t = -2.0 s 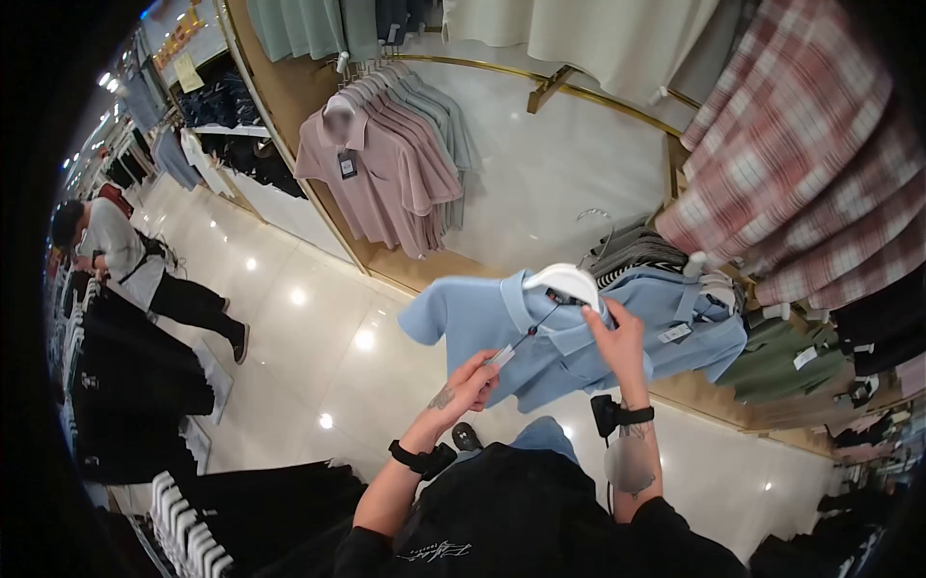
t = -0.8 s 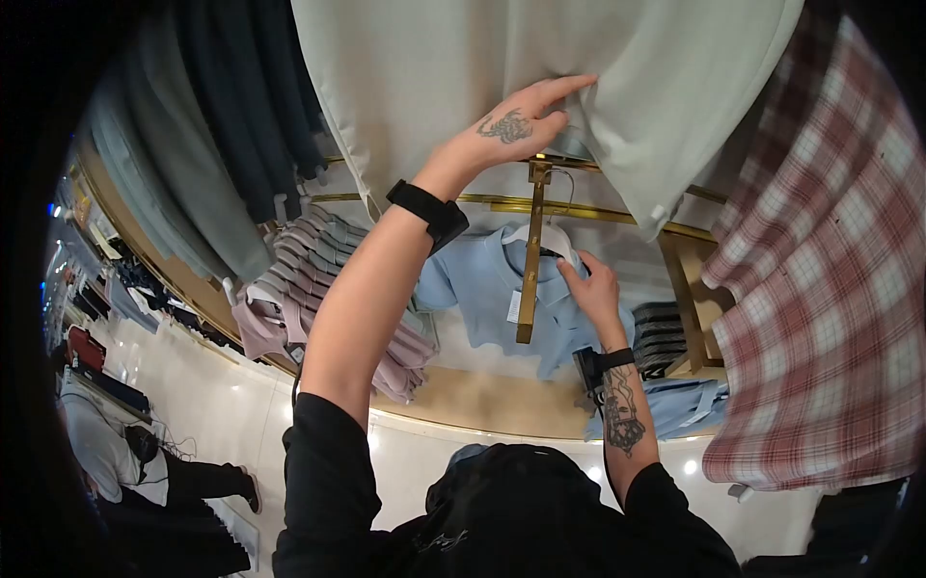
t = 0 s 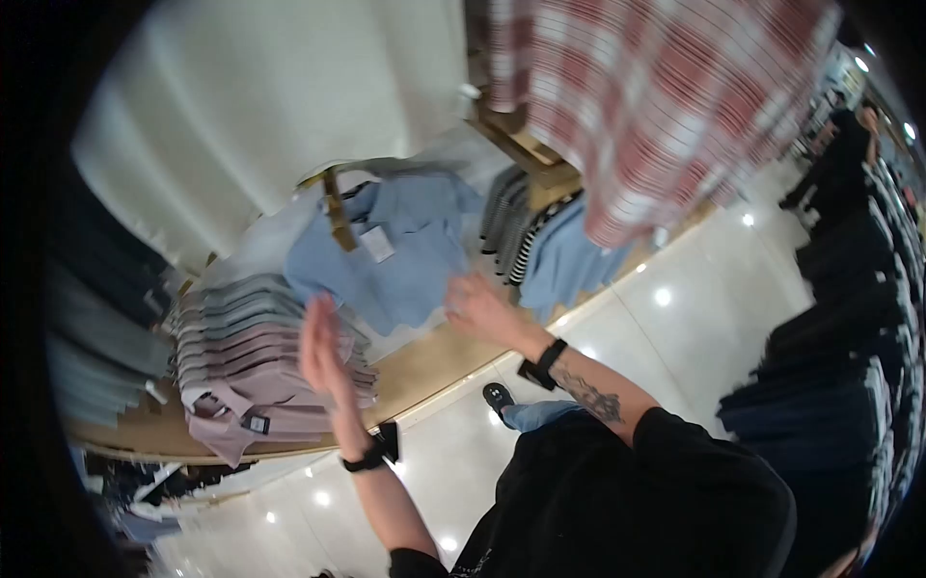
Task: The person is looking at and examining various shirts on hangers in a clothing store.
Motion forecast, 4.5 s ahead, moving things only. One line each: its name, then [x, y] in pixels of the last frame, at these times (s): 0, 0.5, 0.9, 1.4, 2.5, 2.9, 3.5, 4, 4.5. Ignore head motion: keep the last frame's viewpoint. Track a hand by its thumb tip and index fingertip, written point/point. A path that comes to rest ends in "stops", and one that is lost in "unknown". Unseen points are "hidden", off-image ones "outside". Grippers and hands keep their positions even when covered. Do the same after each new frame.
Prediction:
light blue polo shirt on hanger: [573, 263] [573, 263] [573, 263] [577, 261] [599, 311] [579, 336] [601, 294] [610, 275] [622, 279]
left hand: [325, 326]/[320, 299] [517, 371]/[519, 365] [582, 273]/[575, 259] [558, 261]/[547, 242] [576, 316]/[562, 321] [630, 329]/[600, 335] [686, 298]/[673, 273] [652, 286]/[642, 271] [658, 265]/[660, 260]
right hand: [452, 316]/[451, 303] [616, 327]/[615, 323] [668, 243]/[666, 237] [621, 203]/[622, 189] [652, 253]/[655, 252] [635, 269]/[634, 260] [653, 236]/[653, 225] [669, 221]/[670, 214] [674, 224]/[675, 217]

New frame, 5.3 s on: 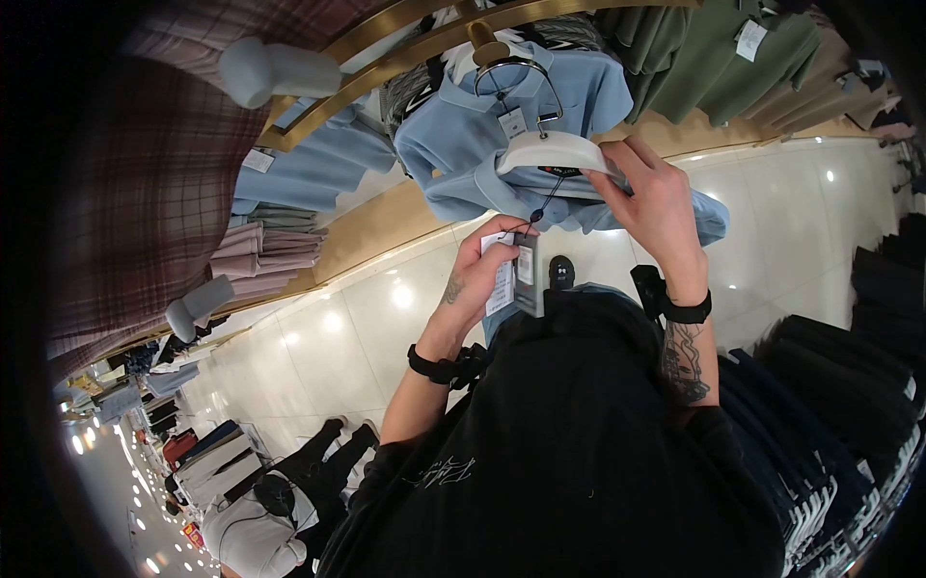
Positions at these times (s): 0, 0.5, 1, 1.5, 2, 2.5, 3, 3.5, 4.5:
light blue polo shirt on hanger: [557, 199] [553, 201] [554, 202] [556, 202] [556, 203] [558, 206] [558, 207] [548, 219] [404, 229]
left hand: [516, 239]/[527, 224] [484, 214]/[520, 232] [496, 232]/[537, 230] [515, 244]/[517, 232] [502, 241]/[533, 226] [522, 259]/[527, 218] [497, 234]/[525, 222] [467, 242]/[514, 240] [271, 310]/[288, 310]
right hand: [595, 174]/[605, 157] [594, 174]/[605, 159] [594, 172]/[607, 156] [594, 177]/[606, 159] [595, 177]/[606, 159] [593, 178]/[604, 163] [594, 182]/[604, 164] [569, 200]/[575, 181] [288, 256]/[293, 237]

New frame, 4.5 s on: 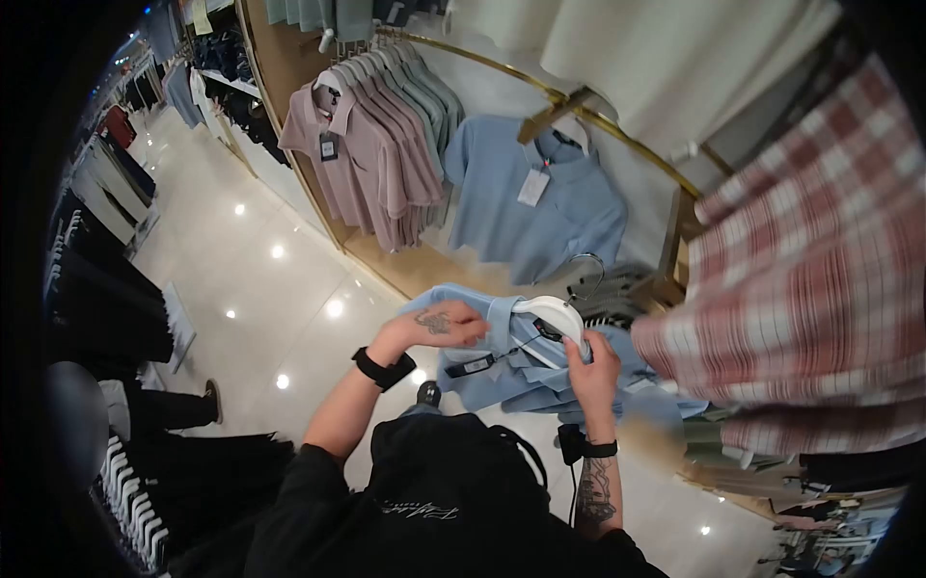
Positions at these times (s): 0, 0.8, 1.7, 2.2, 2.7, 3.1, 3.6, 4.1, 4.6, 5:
light blue polo shirt on hanger: [528, 361] [536, 232] [525, 215] [532, 267] stops
light blue polo shirt on hanger: [658, 383] [658, 383] [658, 383] [658, 383] [658, 383] [658, 383] [658, 383] [657, 394] [680, 405] [673, 431]
cream hanging garment: [651, 51] outside outside [632, 29] [647, 9] stops
left hand: [485, 328]/[477, 336] [637, 25]/[657, 9] [612, 16]/[626, 7] [590, 36]/[609, 34] [523, 217]/[538, 225] [618, 411]/[628, 414] [665, 388]/[671, 382] [665, 352]/[671, 342] [674, 375]/[684, 362] [672, 415]/[683, 406]
right hand: [568, 341]/[580, 337] [586, 162]/[600, 166] [581, 153]/[592, 154] [577, 202]/[595, 189] [544, 417]/[544, 415] [584, 525]/[582, 524] [615, 529]/[615, 526] [680, 493]/[680, 490] [706, 466]/[702, 463] [708, 471]/[716, 458]

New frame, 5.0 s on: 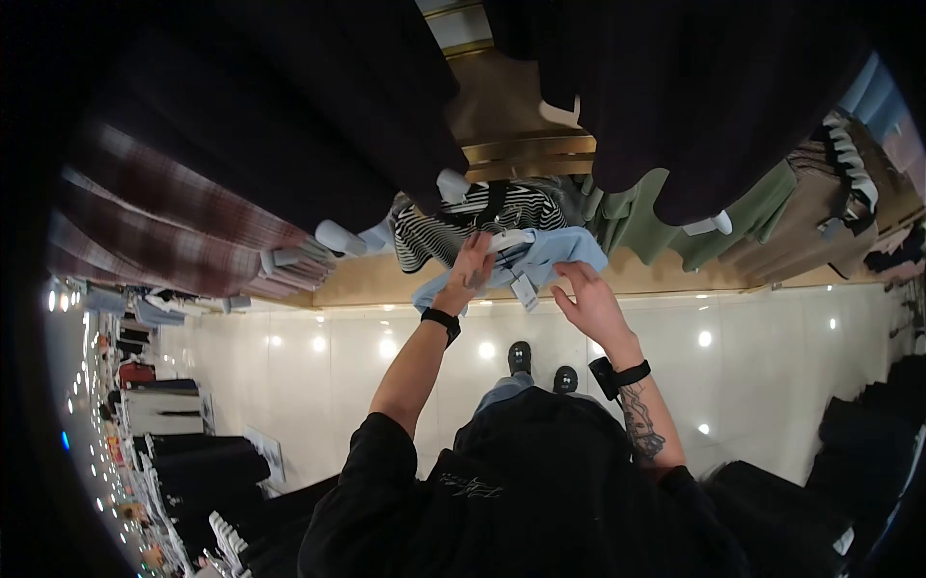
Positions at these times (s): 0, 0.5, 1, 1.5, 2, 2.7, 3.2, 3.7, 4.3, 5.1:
light blue polo shirt on hanger: [518, 269] [500, 320] [479, 323] [423, 341] [388, 339] [362, 291] [345, 289] [348, 316] [348, 308] [343, 314]
left hand: [490, 256]/[492, 239] [467, 304]/[463, 281] [448, 353]/[432, 338] [329, 384]/[347, 385] [277, 361]/[294, 342] [260, 297]/[272, 281] [246, 292]/[262, 281] [258, 301]/[270, 293] [264, 311]/[273, 294] [254, 304]/[263, 302]
right hand: [558, 291]/[559, 268] [519, 296]/[526, 273] [441, 316]/[459, 301] [364, 349]/[370, 334] [328, 332]/[329, 319] [313, 286]/[313, 273] [288, 289]/[291, 278] [286, 300]/[289, 290] stops

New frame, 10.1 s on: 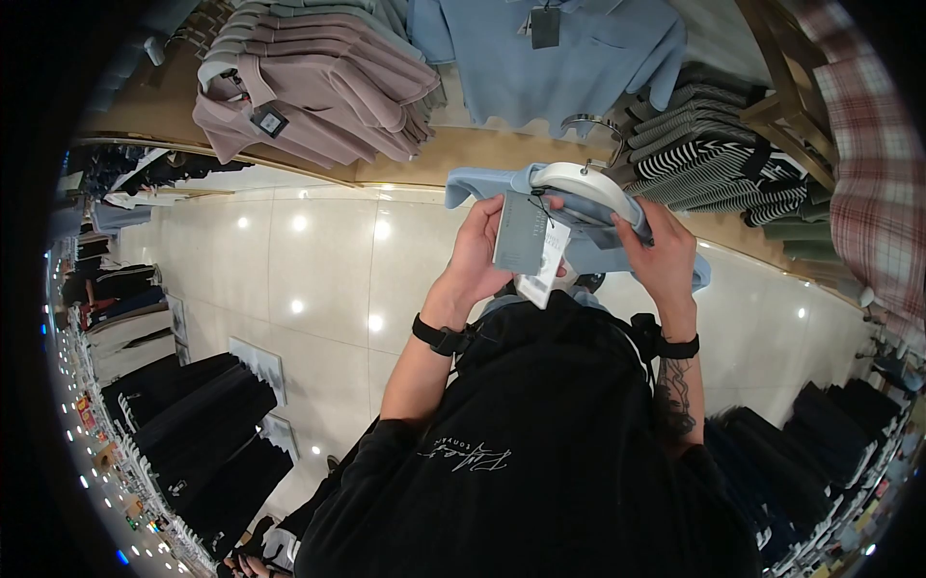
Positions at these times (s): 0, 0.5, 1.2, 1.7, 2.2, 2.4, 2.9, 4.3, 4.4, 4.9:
light blue polo shirt on hanger: [582, 227] [575, 221] [562, 232] [565, 194] [511, 78] [521, 60] [531, 41] [515, 32] [516, 33] [523, 32]
left hand: [500, 196]/[558, 199] [501, 207]/[540, 220] [508, 247]/[531, 231] [512, 205]/[518, 176] [535, 67]/[535, 42] [528, 39]/[528, 19] [530, 3]/outside [519, 8]/outside [520, 9]/outside [528, 15]/outside
right hand: [619, 216]/[634, 202] [620, 213]/[636, 200] [618, 219]/[636, 204] [625, 173]/[650, 161] [633, 10]/[647, 14] outside outside outside outside outside

